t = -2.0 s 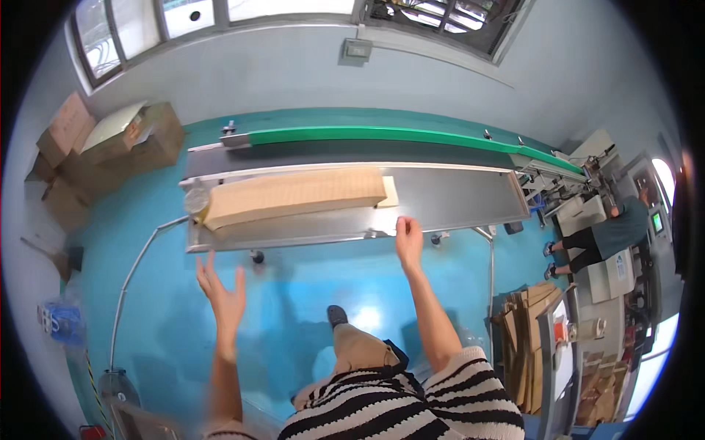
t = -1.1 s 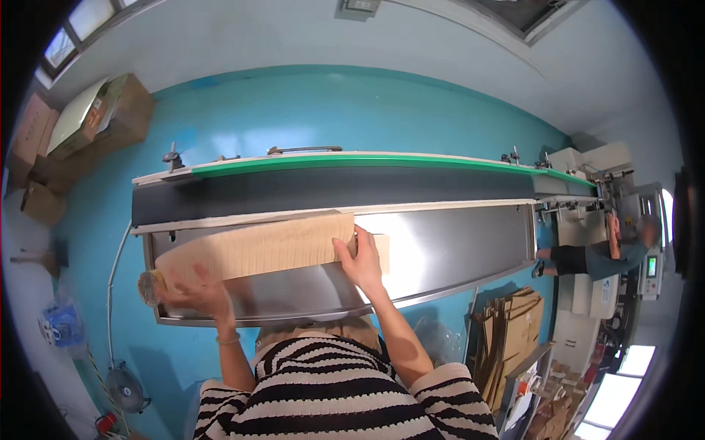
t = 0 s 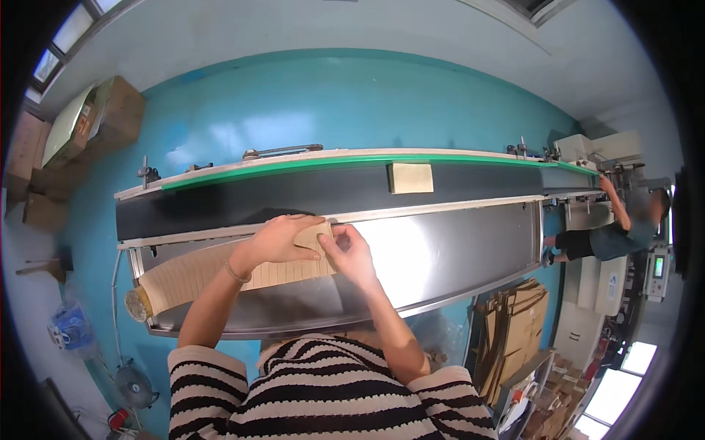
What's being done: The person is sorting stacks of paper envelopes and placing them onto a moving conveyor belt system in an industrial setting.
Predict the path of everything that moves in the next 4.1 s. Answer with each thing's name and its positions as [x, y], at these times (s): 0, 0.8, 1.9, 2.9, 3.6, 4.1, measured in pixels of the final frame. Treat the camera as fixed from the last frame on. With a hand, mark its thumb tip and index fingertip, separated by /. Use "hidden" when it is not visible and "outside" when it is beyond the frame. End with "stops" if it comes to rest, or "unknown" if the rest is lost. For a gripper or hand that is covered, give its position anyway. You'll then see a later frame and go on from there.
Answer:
long row of brown paper envelopes: [237, 266] [236, 267] [228, 267] [222, 269] stops
small stack of tan envelopes: [327, 242] [302, 241] [455, 162] stops
small stack of tan envelopes: hidden hidden [247, 230] [375, 163] stops
small stack of tan envelopes: hidden hidden hidden [269, 241] [390, 164] [390, 164]
small stack of tan envelopes: hidden hidden hidden hidden [257, 247] [362, 165]
left hand: [318, 258]/[319, 223] [312, 261]/[324, 221] [298, 263]/[309, 225] [288, 263]/[298, 228] [283, 263]/[295, 230] [279, 263]/[289, 231]
right hand: [320, 240]/[329, 234] [339, 239]/[337, 239] [317, 241]/[321, 238] [320, 248]/[323, 245] [308, 245]/[308, 243] [295, 242]/[305, 235]

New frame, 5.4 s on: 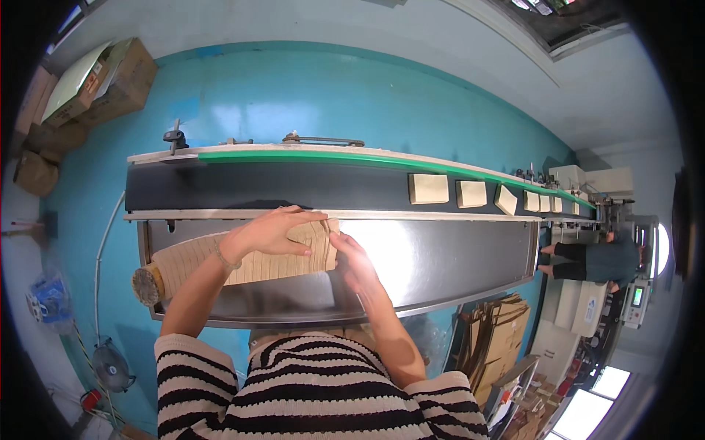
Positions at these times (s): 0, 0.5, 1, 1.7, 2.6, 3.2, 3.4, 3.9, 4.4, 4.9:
long row of brown paper envelopes: [247, 257] [240, 256] [239, 256] [230, 253] [217, 246] [208, 247] [211, 246] [206, 246] [203, 246] [198, 245]
small stack of tan envelopes: [332, 242] [405, 176] [405, 176] [405, 176] [405, 176] [405, 176] [405, 176] [405, 176] [405, 176] hidden
small stack of tan envelopes: hidden [310, 233] [375, 169] [375, 169] [375, 169] [375, 169] [375, 169] [375, 169] [375, 169] hidden
small stack of tan envelopes: hidden hidden hidden [260, 224] [276, 165] stops
small stack of tan envelopes: hidden hidden hidden hidden [224, 213] [233, 210] [316, 159] stops
small stack of tan envelopes: hidden hidden hidden hidden hidden hidden hidden [256, 176] [267, 158] [267, 158]
small stack of tan envelopes: hidden hidden hidden hidden hidden hidden hidden hidden [172, 209] [206, 159]
left hand: [311, 255]/[323, 219] [304, 253]/[313, 218] [297, 249]/[308, 216] [281, 248]/[290, 216] [258, 242]/[269, 212] [253, 238]/[258, 211] [251, 240]/[261, 209] [242, 239]/[253, 208] [233, 240]/[244, 210] [231, 239]/[242, 212]
right hand: [334, 233]/[329, 235] [310, 236]/[317, 230] [322, 221]/[325, 220] [288, 235]/[295, 229] [277, 229]/[280, 226] [289, 224]/[293, 219] [278, 213]/[282, 215] [292, 202]/[292, 203] [263, 222]/[263, 226] [254, 221]/[263, 217]

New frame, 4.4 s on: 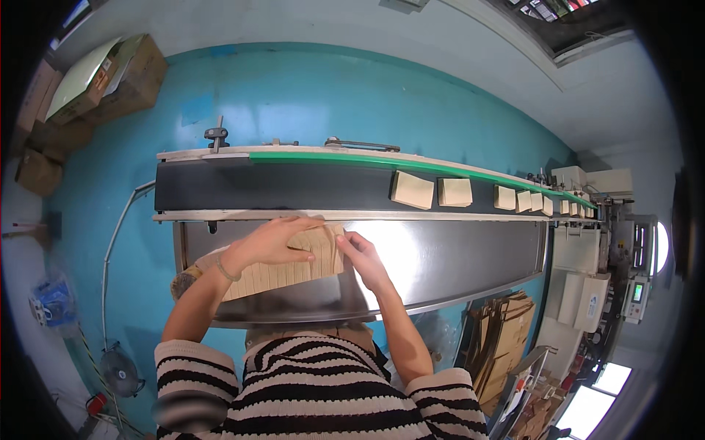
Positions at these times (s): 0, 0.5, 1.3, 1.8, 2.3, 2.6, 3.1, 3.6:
long row of brown paper envelopes: [271, 268] [262, 267] [257, 266] [251, 266] [245, 263] [239, 258] [236, 256] [228, 254]
small stack of tan envelopes: [336, 244] [416, 177] stops
small stack of tan envelopes: hidden hidden [359, 189] [375, 179] stops
small stack of tan envelopes: hidden hidden hidden [310, 227] [360, 169] stops
small stack of tan envelopes: hidden hidden hidden hidden [260, 233] [311, 165] stops
small stack of tan envelopes: hidden hidden hidden hidden hidden hidden [293, 176] [374, 174]
left hand: [313, 260]/[322, 224] [309, 258]/[317, 225] [301, 255]/[305, 226] [291, 258]/[299, 224] [277, 256]/[284, 227] [268, 252]/[276, 221] [265, 249]/[272, 220] [254, 246]/[260, 219]
right hand: [341, 237]/[336, 241] [329, 236]/[333, 230] [362, 211]/[357, 209] [325, 230]/[324, 229] [306, 237]/[308, 233] [290, 227]/[296, 222] [317, 203]/[315, 204] [293, 209]/[297, 209]

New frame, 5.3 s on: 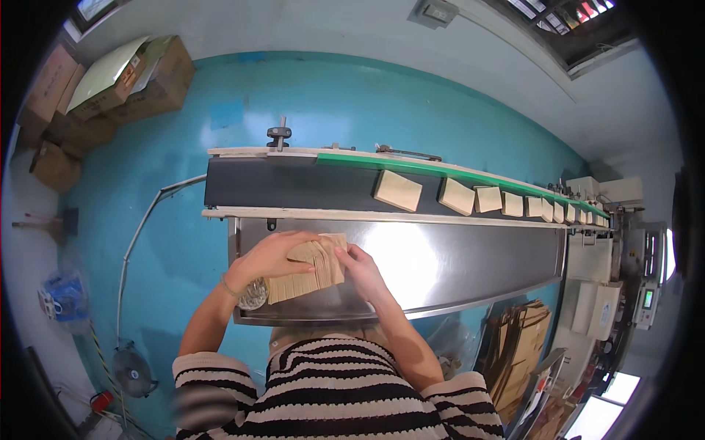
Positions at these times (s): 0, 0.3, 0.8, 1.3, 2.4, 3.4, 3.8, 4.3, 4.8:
long row of brown paper envelopes: [302, 271] [295, 272] [287, 272] [280, 272] [262, 271] [248, 267] [239, 269] [239, 271] [233, 267]
small stack of tan envelopes: [335, 251] [415, 200] stops
small stack of tan envelopes: hidden hidden [328, 208] [360, 200] stops
small stack of tan envelopes: hidden hidden hidden [298, 241] [348, 197] stops
small stack of tan envelopes: hidden hidden hidden hidden [248, 251] [260, 194] stops
small stack of tan envelopes: hidden hidden hidden hidden hidden hidden [267, 264] [379, 185] [379, 185]
small stack of tan envelopes: hidden hidden hidden hidden hidden hidden hidden [261, 262] [349, 183]
left hand: [315, 271]/[319, 237] [311, 269]/[314, 237] [300, 269]/[302, 241] [285, 271]/[288, 245] [261, 269]/[266, 241] [245, 267]/[249, 245] [238, 276]/[243, 247] [234, 280]/[237, 245] [227, 278]/[229, 250]
right hand: [333, 251]/[332, 247] [338, 230]/[339, 229] [337, 225]/[336, 220] [316, 240]/[317, 237] [271, 255]/[275, 251] [286, 230]/[287, 231] [261, 261]/[263, 255] [247, 260]/[249, 257] [247, 248]/[253, 242]

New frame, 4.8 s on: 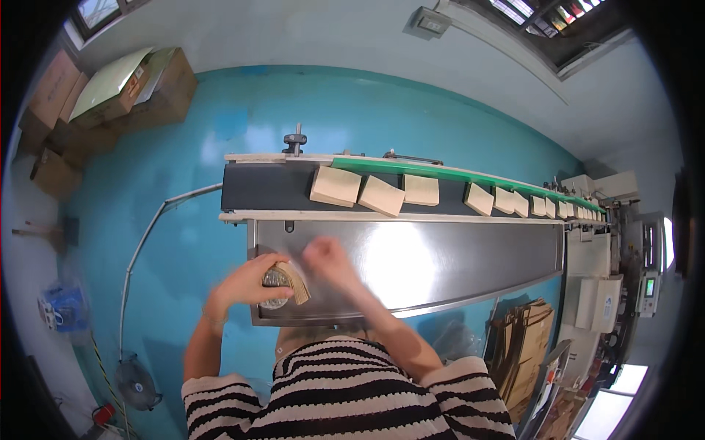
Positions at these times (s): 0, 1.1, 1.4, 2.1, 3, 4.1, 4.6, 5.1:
small stack of tan envelopes: [382, 197] [382, 197] [382, 197] [382, 197] [382, 197] hidden hidden [359, 158]
small stack of tan envelopes: [336, 186] [336, 186] [336, 186] [460, 161] [478, 152] hidden hidden hidden
handful of tan envelopes: hidden [360, 171] [379, 168] [397, 157] [370, 169] [379, 143] [363, 156] [340, 177]
left hand: [289, 296]/[285, 260] [342, 182]/[331, 179] [377, 172]/[355, 164] [390, 159]/[395, 153] [359, 168]/[367, 161] [361, 150]/[376, 140] [348, 161]/[362, 153] [336, 181]/[347, 170]
right hand: [308, 255]/[312, 247] [441, 198]/[444, 196] [428, 196]/[438, 193] [454, 169]/[465, 175] [477, 161]/[483, 164] [393, 155]/[398, 137] [376, 165]/[380, 149] [366, 181]/[370, 166]

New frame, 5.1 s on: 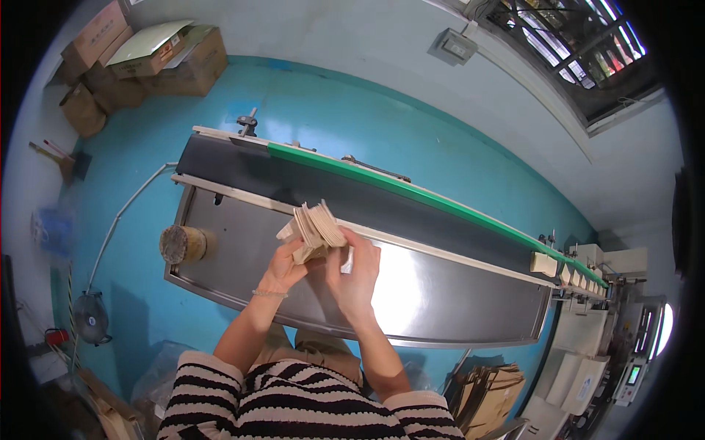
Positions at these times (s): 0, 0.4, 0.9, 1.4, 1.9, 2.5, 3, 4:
tape-wrapped cylindrical weight: hidden hidden hidden hidden [71, 376] [63, 377] [83, 397] [83, 397]
small stack of tan envelopes: [329, 224] [343, 240] [386, 241] [386, 241] hidden hidden hidden hidden
handful of tan envelopes: [306, 232] [282, 240] [292, 271] [285, 258] hidden hidden hidden hidden
left hand: [300, 235]/[319, 223] [274, 244]/[286, 228] [292, 280]/[288, 250] [278, 263]/[274, 254] [227, 240]/[227, 238] [77, 382]/[69, 387] [83, 405]/[73, 410] outside
right hand: [338, 249]/[347, 230] [355, 245]/[362, 239] [300, 281]/[313, 248] [335, 245]/[337, 235] [258, 171]/[265, 165] [74, 332]/[54, 312] [75, 369]/[74, 349] [77, 373]/[77, 360]

